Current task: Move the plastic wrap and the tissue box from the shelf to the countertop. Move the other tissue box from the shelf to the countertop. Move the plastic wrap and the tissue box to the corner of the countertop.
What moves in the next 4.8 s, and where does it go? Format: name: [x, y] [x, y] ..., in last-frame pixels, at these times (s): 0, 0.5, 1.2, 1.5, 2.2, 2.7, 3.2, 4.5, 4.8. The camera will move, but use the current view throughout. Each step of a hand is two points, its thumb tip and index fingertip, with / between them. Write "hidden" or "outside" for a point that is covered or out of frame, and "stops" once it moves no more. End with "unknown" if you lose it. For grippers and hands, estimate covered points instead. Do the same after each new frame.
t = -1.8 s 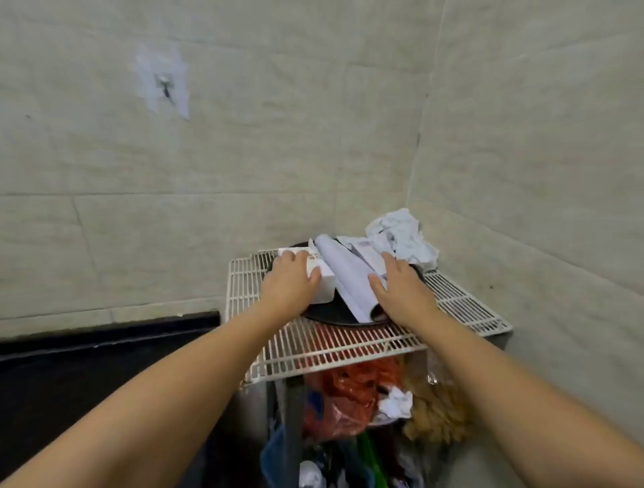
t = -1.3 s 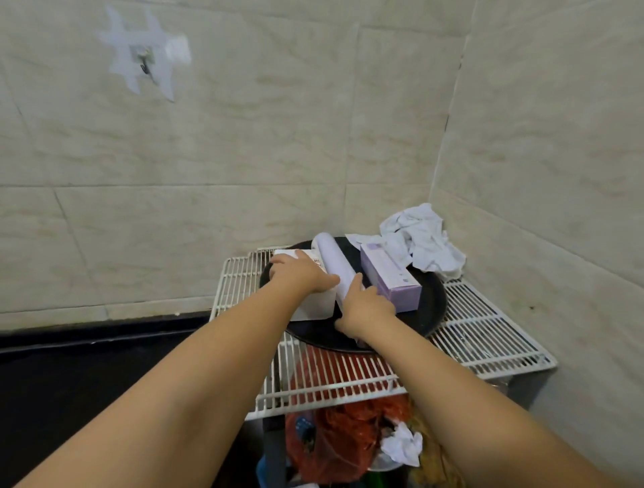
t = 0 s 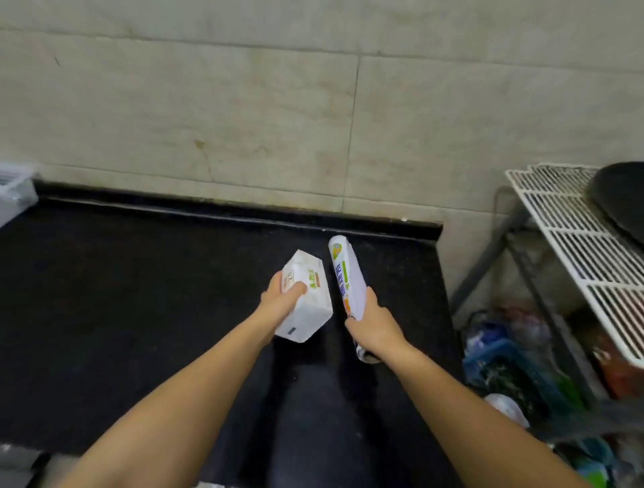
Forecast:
white rectangular tissue pack: [306, 296] [308, 312] [300, 310] stops
thick plastic wrap roll: [351, 292] [343, 298] [350, 269] [350, 269] [350, 269] [350, 269] [350, 269] [302, 294] [80, 401]
printed white paper sleeve: [348, 285] [341, 297] [373, 314] [373, 314] [373, 314] [373, 314] [373, 314] [313, 304] [82, 418]
purple cardboard box: outside outside outside outside outside outside [454, 224] [354, 271] [221, 299]
left hand: [303, 286]/[294, 277] [324, 320]/[297, 286] [437, 222]/[430, 211] outside/[637, 229] outside outside [369, 270]/[370, 274] [322, 318]/[282, 278] [108, 428]/[35, 387]
right hand: [349, 318]/[369, 287] [338, 353]/[363, 312] [530, 230]/[528, 241] outside outside outside [464, 238]/[469, 203] [363, 289]/[368, 251] [231, 320]/[233, 271]

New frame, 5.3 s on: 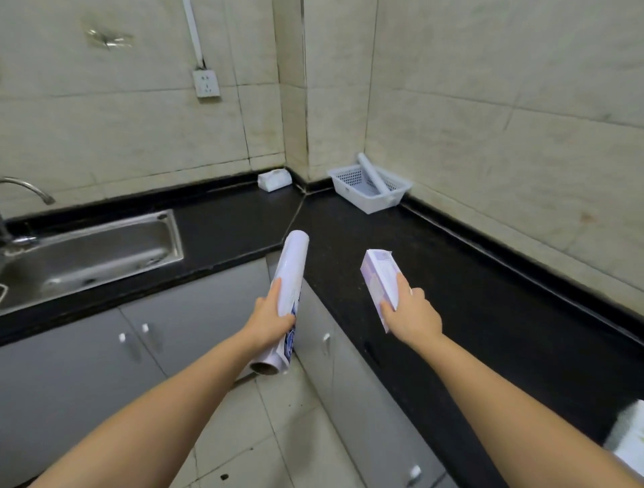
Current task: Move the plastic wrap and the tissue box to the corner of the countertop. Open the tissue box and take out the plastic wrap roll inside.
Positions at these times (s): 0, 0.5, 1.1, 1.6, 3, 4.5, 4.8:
thick plastic wrap roll: [284, 300] [313, 242] [332, 239] [330, 238] [325, 253] stops
printed white paper sleeve: [287, 304] [316, 246] [335, 245] [333, 267] [330, 276] stops
purple cardboard box: [382, 285] [366, 230] [359, 228] [363, 224] [353, 191] [362, 188] [355, 193]
left hand: [291, 315]/[279, 275] [320, 238]/[310, 218] [327, 231]/[326, 214] [338, 221]/[341, 200] [350, 185]/[361, 172] [359, 178]/[366, 160] [368, 186]/[372, 172]
right hand: [384, 298]/[400, 271] [365, 233]/[377, 218] [352, 230]/[365, 217] [359, 216]/[381, 204] [350, 173]/[354, 170] [368, 161]/[369, 154] [369, 176]/[373, 176]

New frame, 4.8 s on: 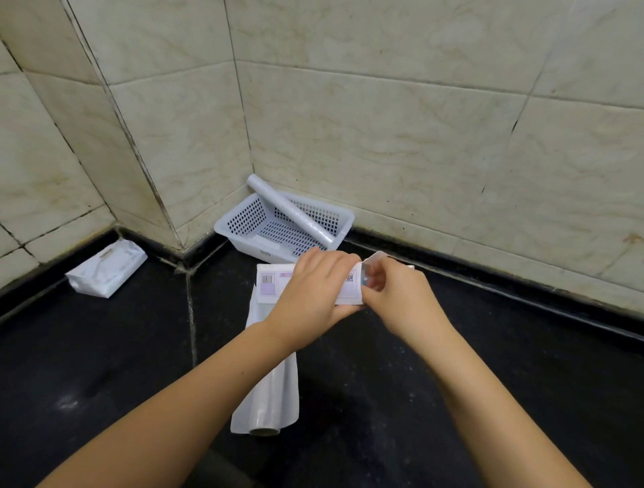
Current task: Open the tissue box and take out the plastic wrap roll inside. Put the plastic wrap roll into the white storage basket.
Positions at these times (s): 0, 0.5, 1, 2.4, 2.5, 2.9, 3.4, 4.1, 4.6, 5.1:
thick plastic wrap roll: [268, 387] [268, 387] [268, 387] [268, 387] [268, 387] [277, 360] [401, 300] [437, 282] [287, 176] [272, 211]
printed white paper sleeve: [288, 387] [288, 387] [288, 387] [288, 387] [288, 387] [304, 397] [331, 316] [414, 357] stops
purple cardboard box: [308, 284] [315, 280] [335, 301] [363, 360] stops
small white plastic rolls: [370, 279] [391, 290] [424, 285] [271, 240] stops
left hand: [366, 302]/[357, 264] [363, 303]/[364, 261] [365, 321]/[368, 284] [269, 267]/[267, 242] [263, 284]/[252, 257] [255, 333]/[269, 329] [306, 280]/[315, 281] [343, 267]/[345, 269] [270, 242]/[262, 256] [271, 241]/[265, 255]
right hand: [361, 280]/[362, 273] [403, 294]/[415, 292] [450, 285]/[444, 292] [299, 236]/[291, 227] [290, 251]/[281, 251] [261, 343]/[283, 335] [390, 291]/[384, 280] [421, 271]/[424, 250] [292, 194]/[296, 172] [285, 229]/[286, 204]

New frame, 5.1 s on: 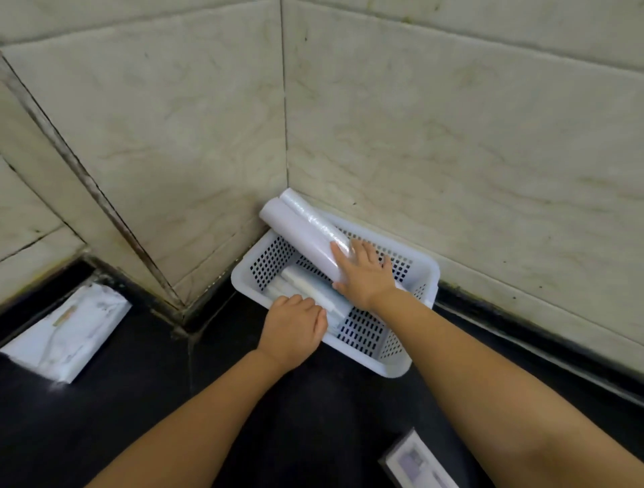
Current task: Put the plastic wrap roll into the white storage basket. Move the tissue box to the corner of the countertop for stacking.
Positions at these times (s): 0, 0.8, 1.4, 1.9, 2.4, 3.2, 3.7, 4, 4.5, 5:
white rectangular tissue pack: hidden outside outside outside outside outside [139, 376] [119, 370] [76, 332] [74, 319]
thick plastic wrap roll: [312, 244] [328, 247] stops
crumpled soft white tissue pack: [68, 332] [68, 332] [68, 332] [68, 332] [68, 332] [68, 332] [68, 332] [81, 322] outside [31, 270]
left hand: [319, 313]/[309, 334] outside outside outside outside outside [20, 429]/[19, 407] [67, 348]/[44, 331] outside outside
right hand: [333, 279]/[336, 239] outside unknown

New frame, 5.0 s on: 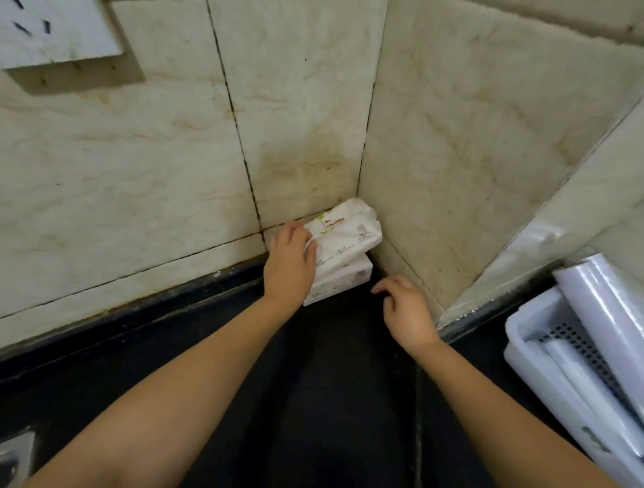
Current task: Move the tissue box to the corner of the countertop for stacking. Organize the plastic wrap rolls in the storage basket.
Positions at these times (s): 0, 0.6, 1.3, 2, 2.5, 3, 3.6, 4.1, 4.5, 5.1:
thick plastic wrap roll: [609, 322] [609, 322] [609, 322] [609, 322] [609, 322] [609, 322] [609, 322] [609, 322] [611, 334] outside
small white plastic rolls: [589, 387] [589, 387] [589, 387] [583, 392] [621, 391] [604, 399] [621, 428] [597, 409] [617, 422] [617, 422]
crumpled soft white tissue pack: [337, 234] [351, 257] stops
left hand: [311, 241]/[307, 241] [362, 325]/[361, 295] [612, 407]/[612, 403] [553, 371]/[536, 371] [550, 395]/[548, 372] [562, 378]/[549, 378] [541, 383]/[563, 373] [542, 382]/[563, 370] [592, 358]/[585, 353] [624, 362]/outside
right hand: [393, 299]/[374, 291] [499, 400]/[464, 379] outside [614, 408]/[601, 402] outside [604, 386]/[588, 380] outside [594, 418]/[588, 416] [643, 388]/outside outside

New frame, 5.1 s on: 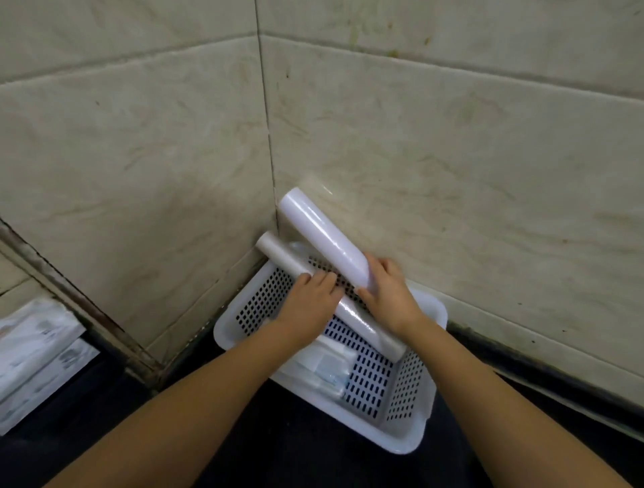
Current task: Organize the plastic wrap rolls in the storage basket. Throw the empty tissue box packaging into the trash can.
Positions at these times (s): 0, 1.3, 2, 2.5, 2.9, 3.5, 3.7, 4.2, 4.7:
thick plastic wrap roll: [337, 249] [345, 304] [345, 304] hidden hidden hidden hidden hidden hidden
thin plastic wrap roll: [330, 296] [325, 319] [325, 319] hidden hidden hidden hidden hidden hidden
left hand: [323, 305]/[335, 291] outside outside unknown
right hand: [358, 286]/[362, 253] outside outside unknown

